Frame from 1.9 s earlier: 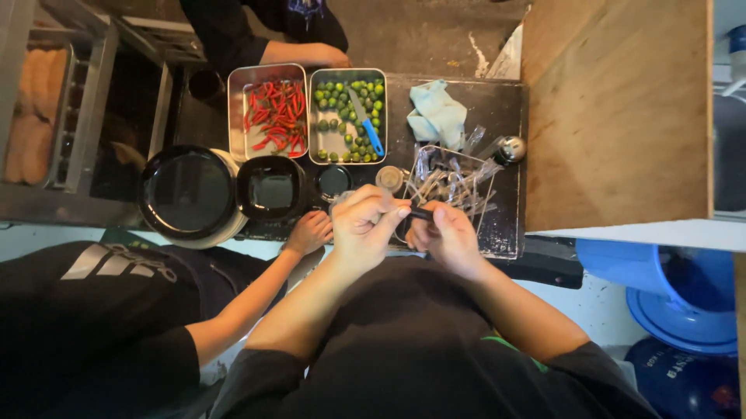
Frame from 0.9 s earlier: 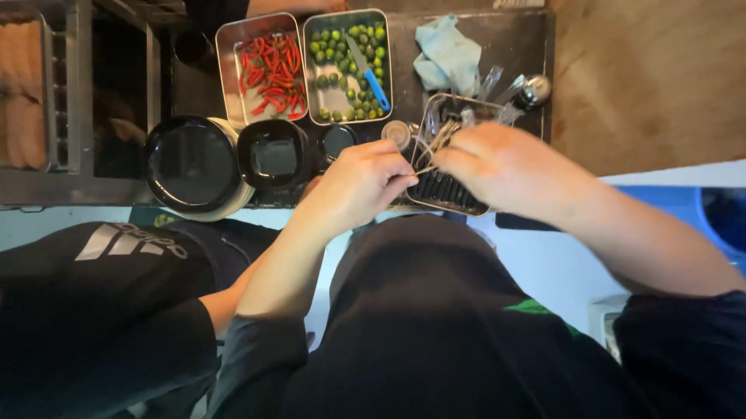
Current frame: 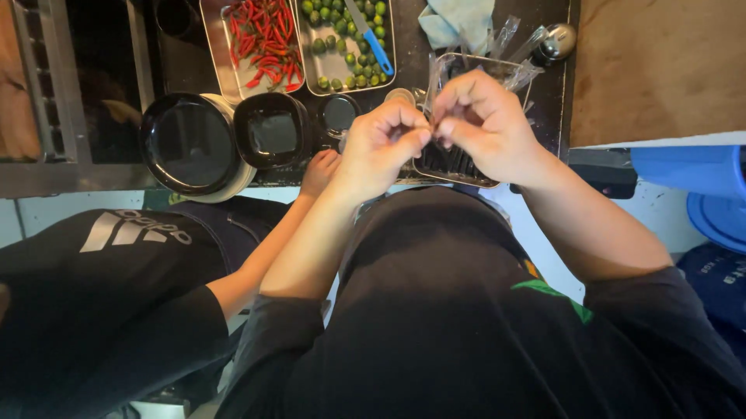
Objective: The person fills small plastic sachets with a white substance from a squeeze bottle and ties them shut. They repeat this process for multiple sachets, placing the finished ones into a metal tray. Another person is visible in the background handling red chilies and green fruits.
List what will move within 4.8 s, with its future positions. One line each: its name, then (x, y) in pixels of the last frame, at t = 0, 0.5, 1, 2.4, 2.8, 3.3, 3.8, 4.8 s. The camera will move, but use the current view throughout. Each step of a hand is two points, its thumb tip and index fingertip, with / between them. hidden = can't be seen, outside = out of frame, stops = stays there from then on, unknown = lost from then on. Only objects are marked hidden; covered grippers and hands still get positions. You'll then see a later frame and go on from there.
small clear sachet of dark sauce: (429, 135) (433, 165) (429, 158) (428, 161) (403, 186) (412, 190) (427, 159) (468, 147)
left hand: (429, 132)/(423, 136) (437, 142)/(432, 143) (431, 158)/(425, 153) (423, 144)/(421, 143) (416, 149)/(415, 142) (428, 166)/(424, 156) (425, 150)/(426, 155) (464, 149)/(471, 150)
right hand: (440, 122)/(440, 111) (430, 146)/(456, 131) (431, 151)/(458, 140) (425, 152)/(444, 160) (417, 161)/(437, 168) (425, 168)/(436, 173) (437, 139)/(431, 135) (488, 119)/(487, 125)

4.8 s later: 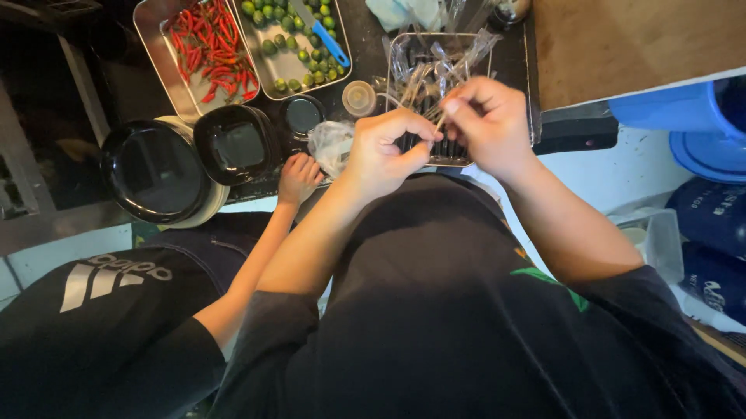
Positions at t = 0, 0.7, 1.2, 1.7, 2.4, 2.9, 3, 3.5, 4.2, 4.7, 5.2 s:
small clear sachet of dark sauce: (429, 135) (429, 157) (460, 126) (463, 138) hidden hidden hidden hidden hidden hidden hidden
small clear sachet for dark sauce: hidden hidden hidden hidden hidden hidden hidden (332, 154) (341, 162) (352, 172) (355, 151)
left hand: (426, 138)/(432, 139) (449, 125)/(454, 141) (458, 117)/(465, 108) (463, 145)/(459, 130) (387, 155)/(386, 154) (354, 150)/(349, 146) (352, 151)/(344, 146) (333, 156)/(327, 157) (353, 151)/(340, 159) (349, 194)/(342, 197) (364, 171)/(351, 123)
right hand: (446, 102)/(445, 109) (493, 74)/(497, 89) (522, 99)/(539, 69) (503, 141)/(506, 132) (498, 147)/(499, 141) (463, 136)/(460, 132) (459, 137)/(456, 134) (435, 139)/(430, 136) (352, 180)/(341, 122) (394, 139)/(389, 135) (372, 140)/(375, 138)

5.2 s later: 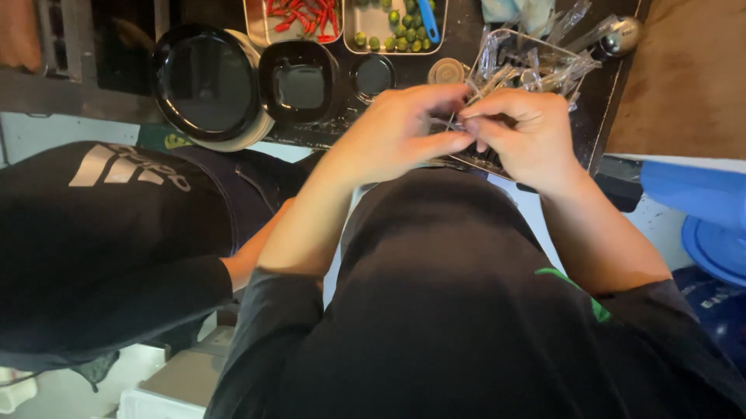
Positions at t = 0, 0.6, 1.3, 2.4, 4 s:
small clear sachet for dark sauce: (452, 123) (404, 109) (425, 100) (465, 109) (516, 115)
squeeze bottle with translucent cap: (446, 74) (446, 74) (494, 84) (558, 86) hidden
left hand: (461, 145)/(466, 93) (416, 97)/(418, 89) (424, 96)/(419, 95) (458, 106)/(459, 97) (533, 80)/(550, 79)
right hand: (468, 119)/(474, 118) (456, 101)/(480, 50) (464, 110)/(483, 55) (535, 116)/(564, 45) unknown

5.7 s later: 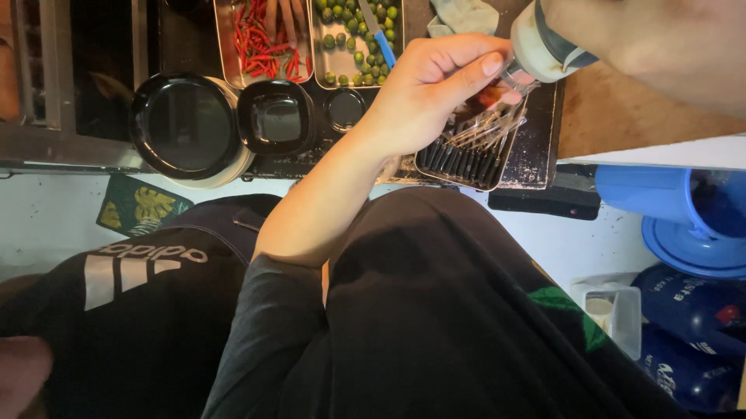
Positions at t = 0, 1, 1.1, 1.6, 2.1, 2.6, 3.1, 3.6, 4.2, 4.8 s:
small clear sachet for dark sauce: (487, 98) (488, 97) (487, 97) (498, 108) (440, 87) (409, 74) (459, 84) (485, 83) (517, 81) (519, 92)
squeeze bottle with translucent cap: hidden hidden hidden (565, 80) (459, 84) (414, 94) hidden hidden hidden hidden
left hand: (497, 62)/(526, 62) (500, 72)/(521, 65) (501, 73)/(519, 64) (510, 92)/(517, 98) (446, 76)/(458, 65) (409, 60)/(415, 50) (459, 89)/(457, 43) (510, 95)/(487, 102) (506, 85)/(512, 80) (502, 110)/(502, 105)

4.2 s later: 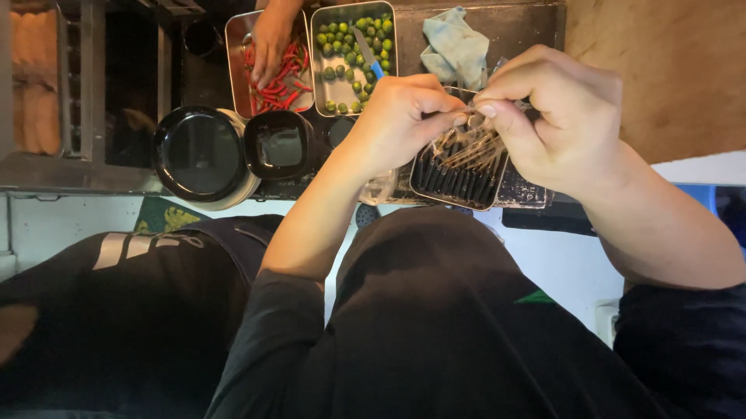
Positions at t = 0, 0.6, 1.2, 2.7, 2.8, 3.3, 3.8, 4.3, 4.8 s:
small clear sachet for dark sauce: (466, 115) (461, 127) (419, 123) (408, 131) (425, 137) (447, 148) (438, 129) (436, 165) (438, 175)
left hand: (466, 116)/(472, 111) (459, 140)/(459, 136) (408, 107)/(401, 122) (418, 138)/(405, 142) (424, 145)/(410, 145) (436, 179)/(429, 180) (416, 99)/(413, 95) (436, 151)/(430, 152) (438, 168)/(433, 164)
right hand: (490, 96)/(486, 102) (497, 101)/(489, 111) (440, 132)/(426, 145) (417, 150)/(406, 123) (430, 142)/(420, 126) (485, 134)/(484, 131) (433, 147)/(430, 174) (467, 119)/(465, 143) (436, 170)/(455, 158)

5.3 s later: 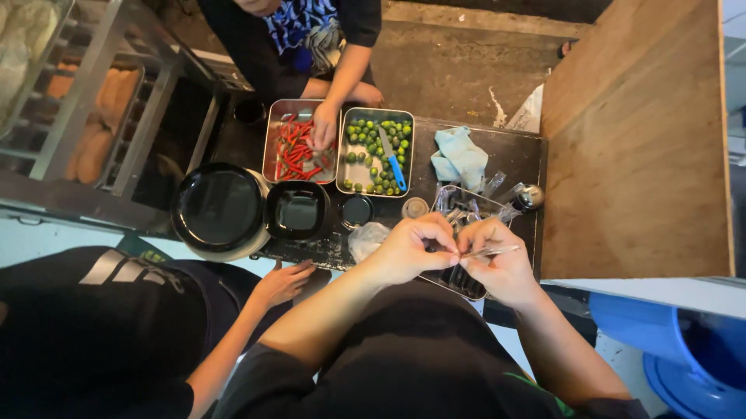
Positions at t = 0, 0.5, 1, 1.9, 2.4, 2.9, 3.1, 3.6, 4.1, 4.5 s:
small clear sachet for dark sauce: (457, 268) (457, 264) (461, 262) (455, 269) (450, 284) (464, 266) (474, 258) (472, 264) (464, 270) (466, 276)
left hand: (457, 260)/(455, 253) (459, 260)/(457, 251) (460, 256)/(458, 248) (455, 251)/(455, 247) (461, 270)/(461, 257) (462, 254)/(462, 259) (474, 254)/(468, 264) (474, 257)/(477, 260) (478, 238)/(482, 247) (485, 253)/(485, 262)
right hand: (459, 258)/(477, 251) (462, 256)/(477, 246) (463, 253)/(474, 248) (459, 256)/(473, 257) (460, 271)/(473, 273) (469, 252)/(466, 249) (476, 247)/(473, 245) (494, 238)/(490, 243) (528, 236)/(523, 238) (538, 222)/(538, 228)

